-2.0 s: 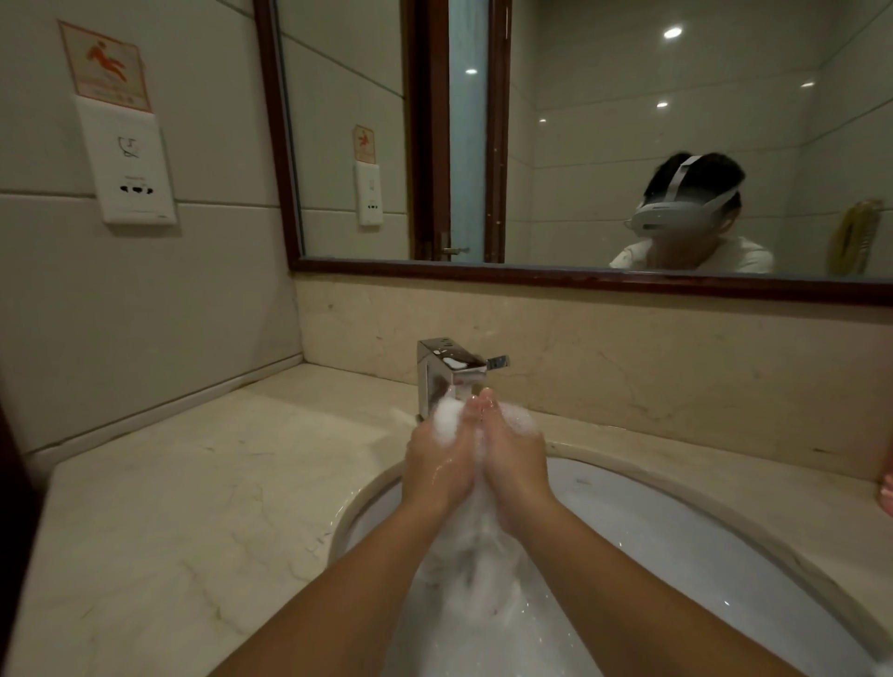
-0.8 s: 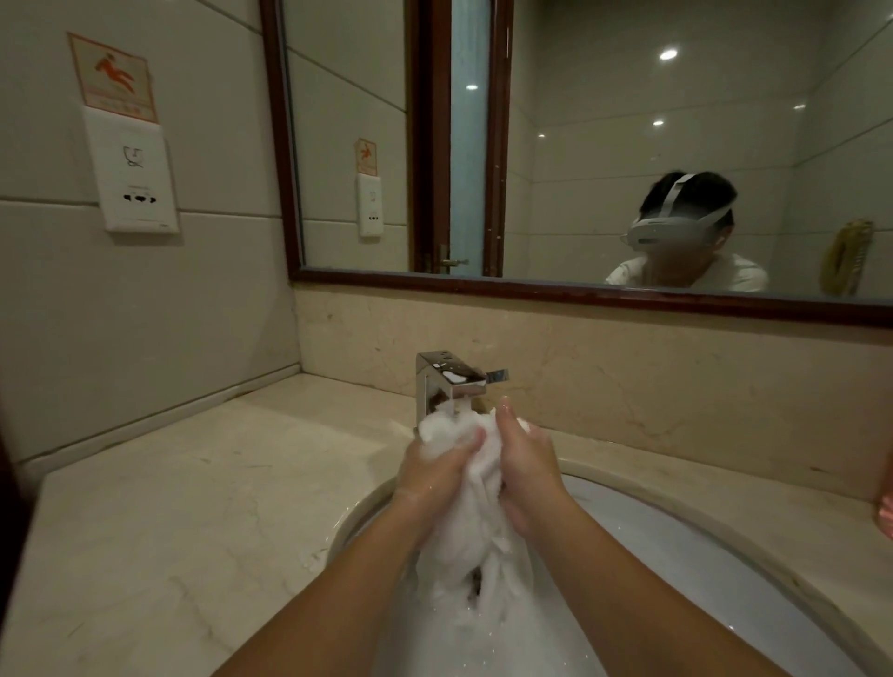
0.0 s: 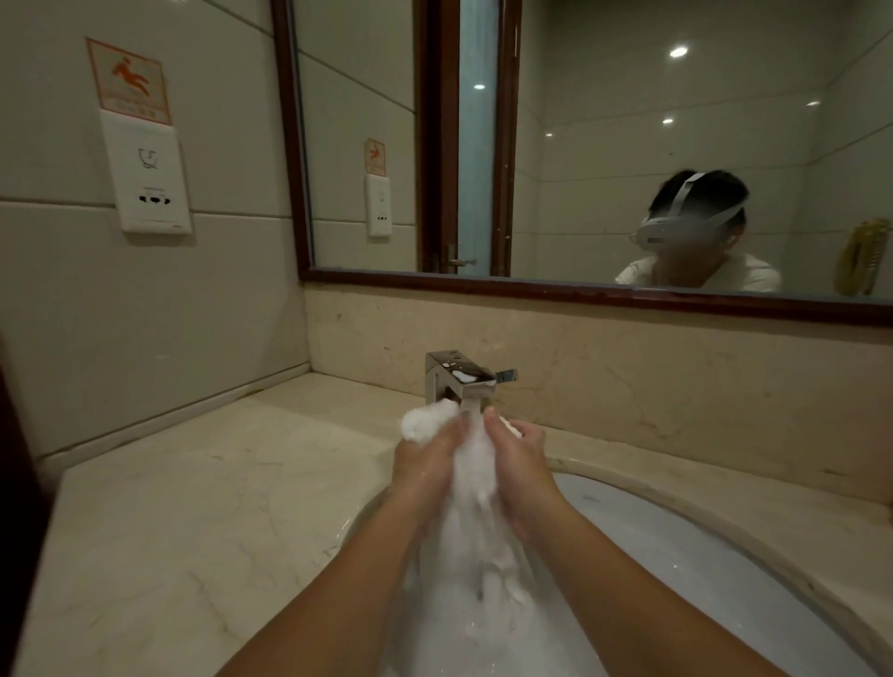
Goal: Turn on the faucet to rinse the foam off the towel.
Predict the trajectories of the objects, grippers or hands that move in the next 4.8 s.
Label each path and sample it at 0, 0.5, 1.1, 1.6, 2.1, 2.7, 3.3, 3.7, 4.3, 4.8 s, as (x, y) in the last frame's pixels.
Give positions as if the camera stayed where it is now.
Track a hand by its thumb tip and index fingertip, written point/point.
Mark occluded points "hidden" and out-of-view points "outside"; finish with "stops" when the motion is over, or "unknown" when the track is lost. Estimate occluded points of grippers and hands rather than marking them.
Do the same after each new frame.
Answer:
left hand: (466, 412)/(457, 434) (482, 420)/(468, 437) (444, 400)/(442, 412) (483, 403)/(484, 422) (516, 429)/(479, 420) (448, 406)/(449, 414) (463, 406)/(457, 420) (451, 401)/(449, 411) (451, 400)/(443, 413) (458, 407)/(450, 420)
right hand: (479, 394)/(488, 420) (502, 407)/(476, 421) (505, 411)/(486, 430) (481, 421)/(512, 423) (493, 410)/(486, 415) (506, 403)/(493, 415) (499, 400)/(489, 417) (503, 419)/(484, 422) (502, 421)/(485, 421) (471, 413)/(466, 422)

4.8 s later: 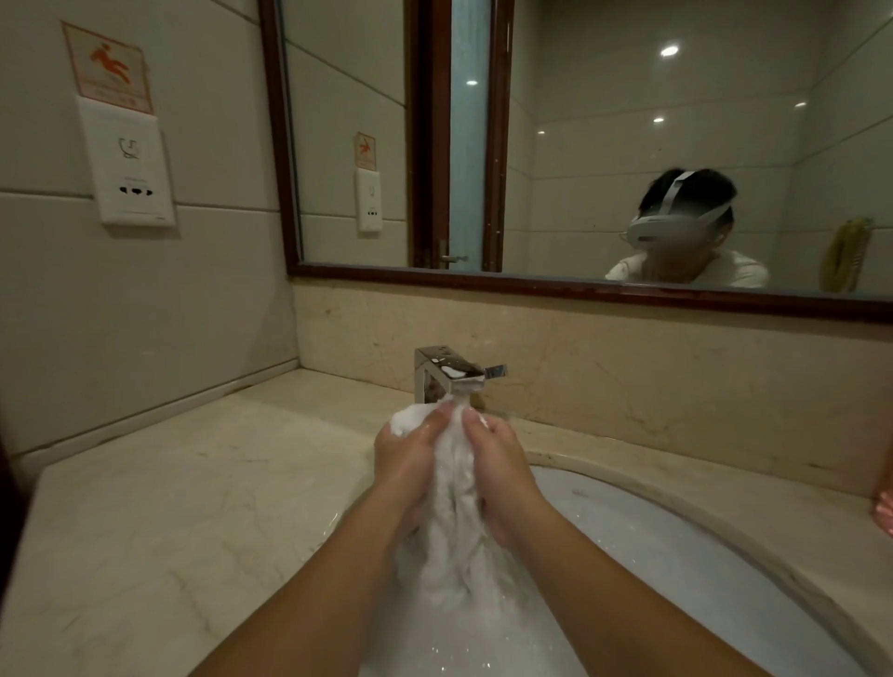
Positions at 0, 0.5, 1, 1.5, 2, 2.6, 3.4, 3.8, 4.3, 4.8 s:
white towel: (452, 510) (451, 494) (447, 504) (457, 501) (474, 516) (466, 505) (471, 509) (489, 497) (481, 501) (461, 503)
left hand: (448, 402)/(440, 416) (426, 394)/(423, 404) (430, 403)/(423, 420) (439, 400)/(453, 415) (435, 392)/(471, 416) (432, 391)/(438, 406) (449, 406)/(472, 416) (467, 414)/(474, 436) (506, 429)/(473, 414) (438, 391)/(419, 411)
right hand: (461, 408)/(456, 418) (487, 425)/(463, 433) (446, 439)/(442, 445) (452, 402)/(452, 419) (457, 419)/(459, 430) (475, 408)/(494, 414) (456, 438)/(475, 422) (490, 418)/(493, 414) (493, 415)/(471, 421) (476, 417)/(472, 415)

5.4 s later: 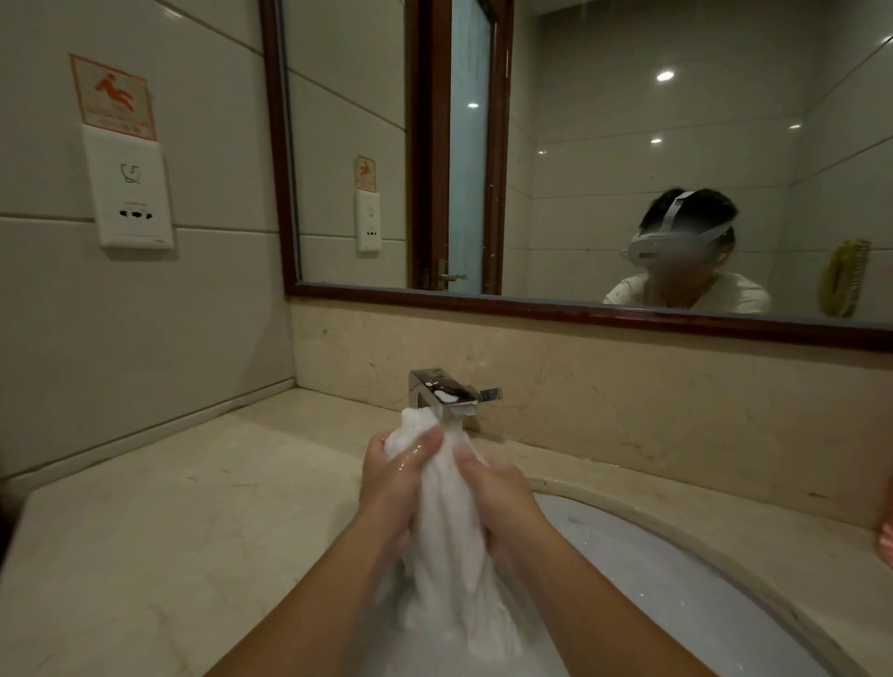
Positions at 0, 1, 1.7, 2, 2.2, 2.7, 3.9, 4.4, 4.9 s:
white towel: (448, 528) (453, 529) (452, 533) (470, 516) (466, 524) (458, 525) (454, 489) (448, 488) (441, 455)
left hand: (443, 426)/(416, 432) (448, 427)/(451, 436) (422, 421)/(446, 434) (462, 422)/(476, 450) (475, 435)/(462, 450) (457, 427)/(453, 438) (459, 443)/(453, 455) (446, 422)/(450, 461) (458, 442)/(464, 482)
right hand: (452, 439)/(444, 457) (458, 443)/(482, 440) (434, 471)/(436, 461) (477, 434)/(470, 443) (478, 433)/(464, 441) (456, 461)/(461, 457) (463, 428)/(456, 436) (465, 453)/(462, 473) (473, 434)/(462, 445)

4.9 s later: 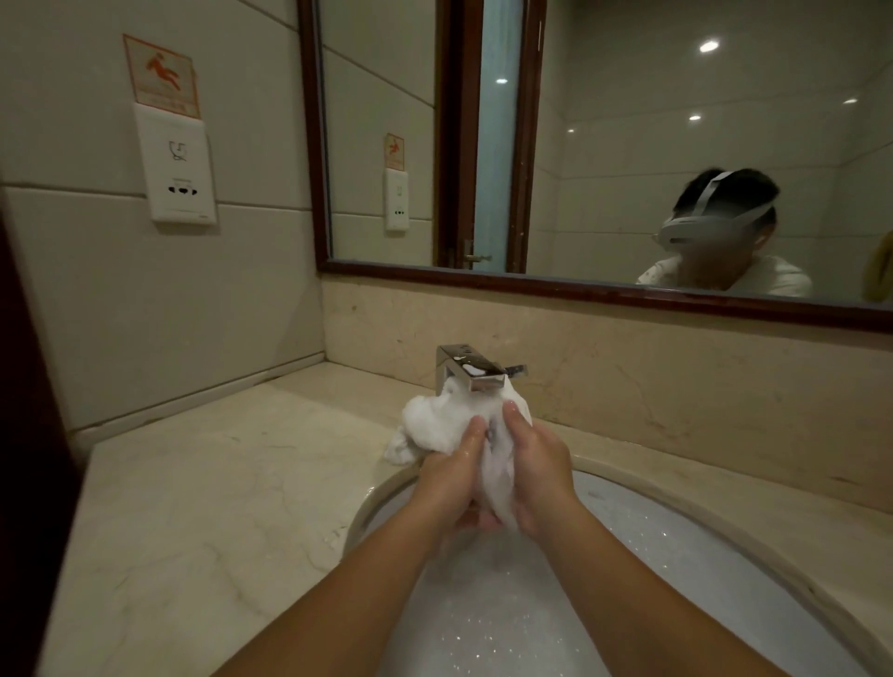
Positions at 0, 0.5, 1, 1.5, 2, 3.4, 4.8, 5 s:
white towel: (467, 426) (476, 437) (471, 447) (470, 446) (466, 441) (456, 430) (468, 435) (481, 445)
left hand: (484, 413)/(489, 452) (466, 408)/(452, 430) (458, 407)/(451, 434) (468, 407)/(456, 454) (456, 419)/(478, 445) (472, 406)/(469, 438) (457, 397)/(460, 429) (461, 400)/(467, 454)
right hand: (499, 407)/(488, 417) (493, 422)/(494, 440) (498, 422)/(497, 432) (486, 439)/(490, 432) (505, 438)/(513, 425) (503, 424)/(494, 432) (492, 397)/(507, 404) (494, 412)/(489, 427)

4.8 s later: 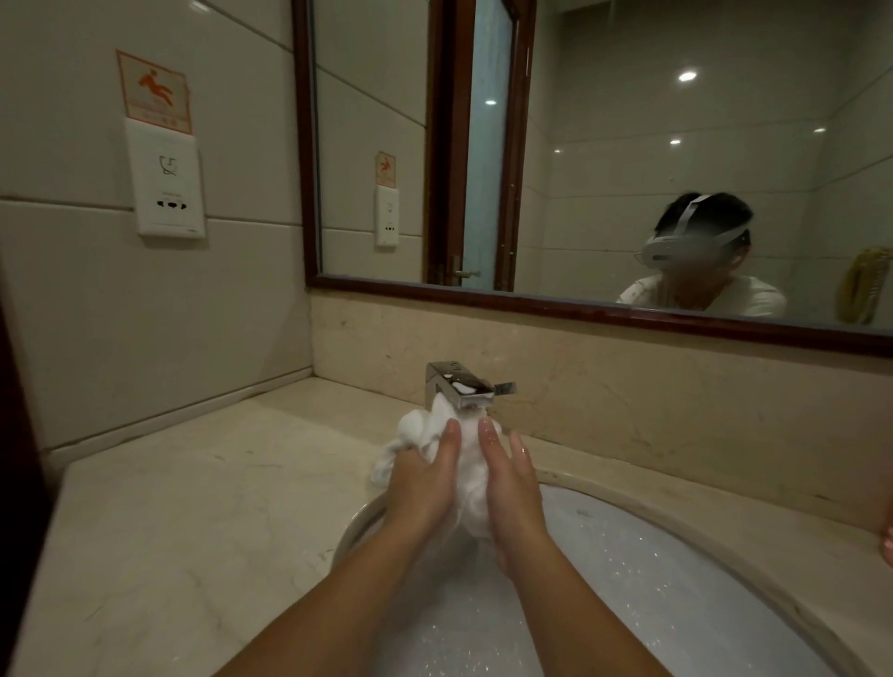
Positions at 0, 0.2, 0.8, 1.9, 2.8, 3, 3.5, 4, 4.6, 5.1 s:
white towel: (458, 454) (470, 464) (454, 476) (479, 483) (472, 489) (475, 487) (462, 478) (474, 478) (460, 477) (477, 477)
left hand: (447, 416)/(449, 447) (451, 419)/(456, 473) (447, 420)/(436, 427) (468, 419)/(435, 425) (471, 430)/(471, 426) (485, 432)/(465, 423) (450, 422)/(448, 420) (490, 443)/(455, 425) (447, 419)/(442, 438) (489, 436)/(468, 430)
right hand: (482, 416)/(496, 422) (483, 431)/(478, 445) (455, 418)/(479, 427) (522, 432)/(493, 453) (506, 425)/(503, 442) (516, 426)/(509, 440) (459, 426)/(492, 423) (504, 426)/(485, 432) (505, 434)/(494, 432) (519, 429)/(503, 441)

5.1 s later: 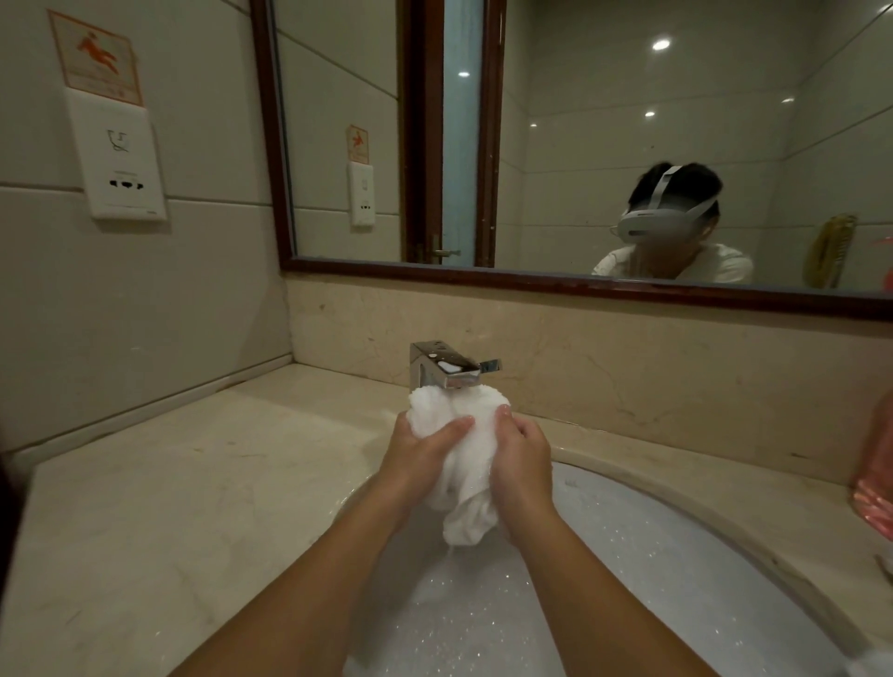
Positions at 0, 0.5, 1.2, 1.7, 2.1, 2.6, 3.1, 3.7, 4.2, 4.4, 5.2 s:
left hand: (477, 414)/(455, 409) (448, 403)/(438, 412) (462, 411)/(461, 408) (458, 385)/(459, 397) (446, 400)/(447, 409) (472, 399)/(460, 404) (456, 402)/(464, 415) (425, 406)/(443, 407) (445, 406)/(442, 385) (438, 403)/(438, 380) (435, 403)/(436, 385)
right hand: (506, 405)/(490, 417) (493, 401)/(478, 408) (504, 422)/(482, 436) (501, 403)/(477, 414) (474, 384)/(486, 411) (486, 405)/(486, 411) (480, 413)/(502, 416) (480, 429)/(487, 415) (475, 406)/(494, 386) (471, 412)/(496, 384) (478, 419)/(491, 382)

